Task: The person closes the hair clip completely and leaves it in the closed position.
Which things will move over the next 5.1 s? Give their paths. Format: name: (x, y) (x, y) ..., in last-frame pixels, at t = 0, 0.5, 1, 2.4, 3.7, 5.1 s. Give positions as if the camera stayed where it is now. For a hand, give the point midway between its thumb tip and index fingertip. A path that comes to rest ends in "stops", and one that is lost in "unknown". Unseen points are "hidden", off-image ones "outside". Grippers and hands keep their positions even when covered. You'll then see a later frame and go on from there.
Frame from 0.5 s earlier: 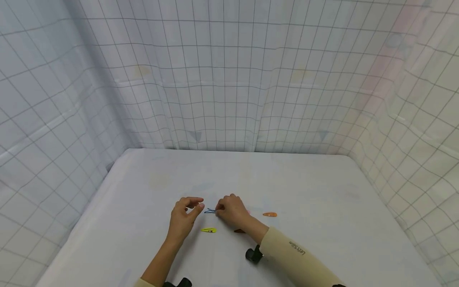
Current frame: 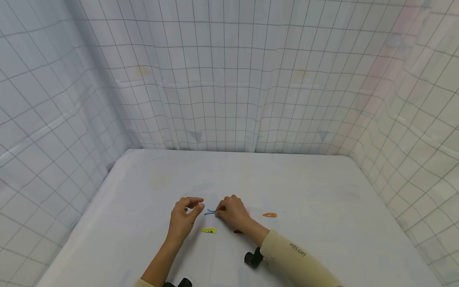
blue snap hair clip: (211, 212) (212, 213) (215, 205) (221, 198) (217, 200) (215, 199)
left hand: (196, 203) (196, 203) (197, 200) (208, 200) (207, 201) (202, 200)
right hand: (209, 212) (209, 213) (212, 205) (218, 198) (211, 201) (210, 199)

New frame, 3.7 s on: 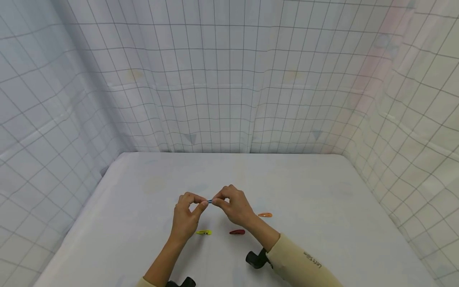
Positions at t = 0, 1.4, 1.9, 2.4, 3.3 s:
left hand: (201, 203) (196, 202) (195, 201) (194, 200) (186, 201)

